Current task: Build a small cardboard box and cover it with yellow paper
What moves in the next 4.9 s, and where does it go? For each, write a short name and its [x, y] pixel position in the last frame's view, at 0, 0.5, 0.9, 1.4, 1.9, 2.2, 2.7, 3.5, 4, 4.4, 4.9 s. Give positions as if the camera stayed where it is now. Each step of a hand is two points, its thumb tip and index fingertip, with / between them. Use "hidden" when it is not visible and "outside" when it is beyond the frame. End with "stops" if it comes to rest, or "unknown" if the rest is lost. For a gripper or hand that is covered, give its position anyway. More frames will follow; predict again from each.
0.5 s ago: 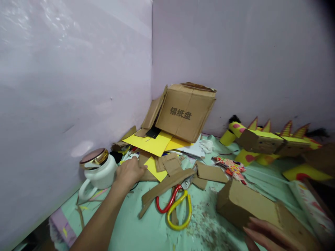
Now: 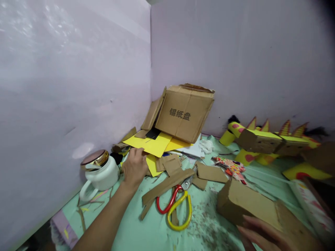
left hand: [145, 156]/[145, 151] [160, 157]/[159, 152] [152, 152]/[154, 150] [152, 155]/[157, 153] [154, 156]/[158, 155] [156, 156]/[159, 155] [156, 155]/[159, 155] [154, 156]/[159, 156] [152, 155]/[157, 155] [154, 154]/[159, 155] [155, 153]/[158, 156]

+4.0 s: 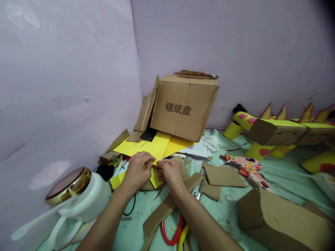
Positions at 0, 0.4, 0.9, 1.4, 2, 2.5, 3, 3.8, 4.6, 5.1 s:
left hand: [150, 163]/[156, 162] [152, 162]/[158, 162] [153, 161]/[157, 164] [153, 160]/[157, 162] [154, 160]/[157, 163] [153, 159]/[156, 162] [151, 158]/[153, 163] [150, 157]/[152, 167] [155, 154]/[156, 156] [147, 170]/[144, 175]
right hand: [158, 161]/[155, 167] [157, 157]/[157, 166] [159, 153]/[156, 166] [159, 153]/[157, 166] [158, 154]/[157, 167] [163, 153]/[158, 167] [164, 157]/[161, 159] [164, 152]/[162, 154] [159, 153]/[156, 155] [168, 168]/[166, 166]

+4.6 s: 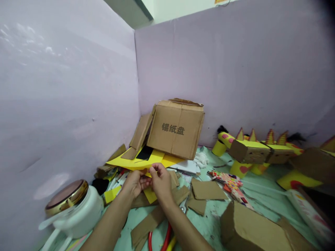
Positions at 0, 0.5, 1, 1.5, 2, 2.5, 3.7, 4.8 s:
small cardboard box: [254, 229] [254, 229] [254, 229] [254, 229] [254, 229] [254, 229] outside outside
small yellow paper rectangle: [151, 195] [151, 195] [151, 195] [135, 209] outside [269, 234] [266, 237] outside
left hand: [149, 168]/[150, 171] [140, 184]/[137, 189] [141, 183]/[142, 185] [132, 196]/[138, 187] outside/[208, 222] [244, 218]/[235, 226] [243, 219]/[235, 218] [232, 242]/[224, 216]
right hand: [152, 168]/[149, 169] [159, 182]/[158, 181] [175, 220]/[169, 219] outside outside [300, 235]/[298, 225] [310, 249]/[288, 238] outside

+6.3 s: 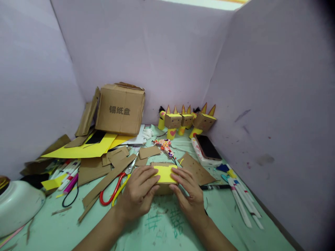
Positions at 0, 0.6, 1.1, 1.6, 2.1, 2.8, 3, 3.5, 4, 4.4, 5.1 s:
small cardboard box: [164, 186] [163, 186] [162, 185] [162, 185] [161, 180] stops
left hand: [155, 185]/[162, 180] [154, 183]/[162, 181] [153, 181]/[161, 179] [152, 181]/[159, 179] [166, 187]/[177, 174] [169, 187]/[179, 175] [170, 187]/[179, 175] [172, 187]/[180, 174] [174, 187]/[180, 175] [175, 188]/[180, 174] [182, 200]/[178, 169]
right hand: [173, 183]/[170, 175] [172, 184]/[176, 174] [173, 184]/[176, 175] [173, 182]/[177, 178] [174, 182]/[177, 181] [183, 177]/[177, 175] [184, 177]/[177, 176] [184, 179]/[179, 177] [183, 179]/[185, 176] [184, 177]/[184, 176] [176, 164]/[175, 163]

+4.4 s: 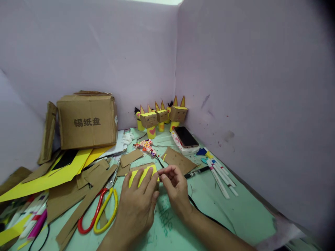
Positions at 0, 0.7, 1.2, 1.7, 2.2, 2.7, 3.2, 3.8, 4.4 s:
small yellow paper rectangle: [143, 174] [141, 176] [142, 179] [134, 182] [131, 184] [131, 182] [141, 178] stops
left hand: [155, 189]/[159, 173] [162, 199]/[154, 169] [144, 198]/[144, 178] [85, 187]/[97, 181] [123, 186]/[124, 200] [124, 185]/[125, 199] [127, 183]/[127, 198] [128, 184]/[126, 202] [129, 184]/[128, 201]
right hand: [163, 175]/[163, 174] [155, 164]/[155, 162] [147, 170]/[144, 157] [140, 198]/[128, 176] [140, 194]/[128, 177] [138, 194]/[128, 175] [153, 168]/[159, 174] [154, 170]/[161, 179] [155, 171]/[161, 175]

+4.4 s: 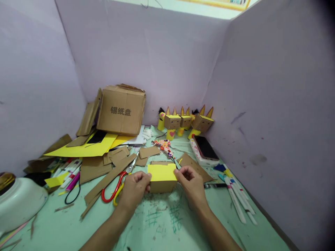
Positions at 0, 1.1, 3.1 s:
small yellow paper rectangle: [162, 172] [162, 174] [180, 169]
left hand: [151, 173]/[148, 187] [151, 173]/[155, 170] unknown
right hand: [175, 169]/[178, 175] [175, 170]/[169, 171] [174, 164]/[175, 150]

